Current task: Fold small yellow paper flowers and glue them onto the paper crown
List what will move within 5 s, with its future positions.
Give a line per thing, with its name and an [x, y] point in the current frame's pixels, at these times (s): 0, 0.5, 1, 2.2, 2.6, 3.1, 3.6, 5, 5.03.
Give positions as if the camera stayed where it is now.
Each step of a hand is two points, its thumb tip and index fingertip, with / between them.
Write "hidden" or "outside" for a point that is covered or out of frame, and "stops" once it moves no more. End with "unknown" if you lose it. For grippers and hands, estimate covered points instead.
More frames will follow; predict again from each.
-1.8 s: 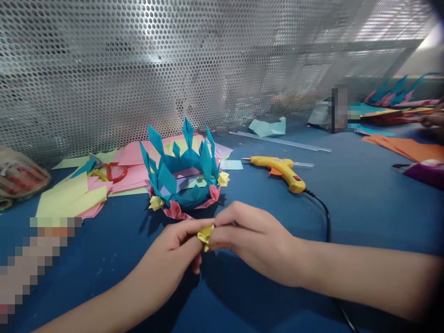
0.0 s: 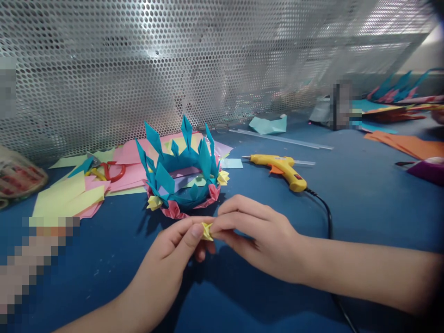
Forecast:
small yellow paper flower: [207, 231] [207, 249] [207, 242] [212, 248] [206, 237] [206, 222] stops
yellow hot glue gun: [278, 165] [278, 165] [278, 165] [278, 165] [276, 162] [266, 139] [269, 133] [246, 175] [246, 175]
left hand: [210, 220]/[218, 232] [211, 221]/[206, 243] [214, 224]/[217, 248] [223, 254]/[229, 239] [217, 247]/[215, 228] [210, 225]/[207, 213] [212, 224]/[209, 210] stops
right hand: [221, 228]/[213, 236] [223, 254]/[215, 259] [221, 246]/[216, 252] [231, 204]/[243, 201] [266, 173]/[294, 176] [270, 159]/[272, 153] [254, 172]/[267, 145] [256, 187]/[262, 185] [256, 187]/[261, 185]

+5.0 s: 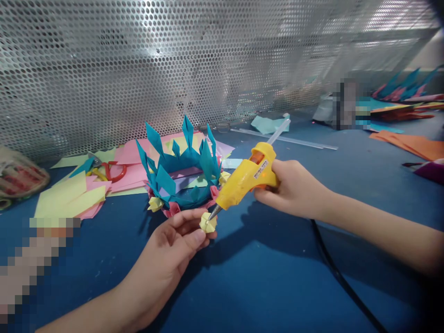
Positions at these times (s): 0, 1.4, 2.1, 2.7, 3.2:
small yellow paper flower: [208, 223] [212, 234] [215, 236] [210, 224] [211, 233]
yellow hot glue gun: [248, 177] [267, 185] [265, 187] [275, 195] [270, 149]
left hand: [211, 225]/[209, 211] [219, 241]/[204, 234] [221, 246]/[209, 238] [216, 225]/[208, 210] [214, 229]/[210, 229]
right hand: [258, 189]/[264, 187] [267, 183]/[269, 189] [267, 184]/[277, 194] [267, 190]/[273, 187] [260, 159]/[283, 164]

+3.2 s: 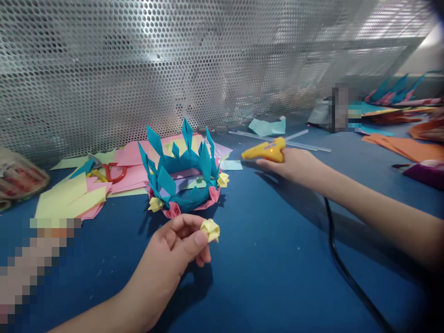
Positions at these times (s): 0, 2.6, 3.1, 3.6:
small yellow paper flower: [210, 230] [246, 226] [258, 217] [246, 211]
yellow hot glue gun: [266, 151] [278, 162] stops
teal paper crown with flowers: [183, 179] [183, 158] [177, 189] [177, 195]
left hand: [213, 226]/[209, 227] [219, 158]/[213, 152] [226, 192]/[223, 202] [222, 196]/[234, 224]
right hand: [257, 161]/[279, 165] [256, 225]/[261, 233] [273, 212]/[267, 215] [257, 208]/[255, 209]

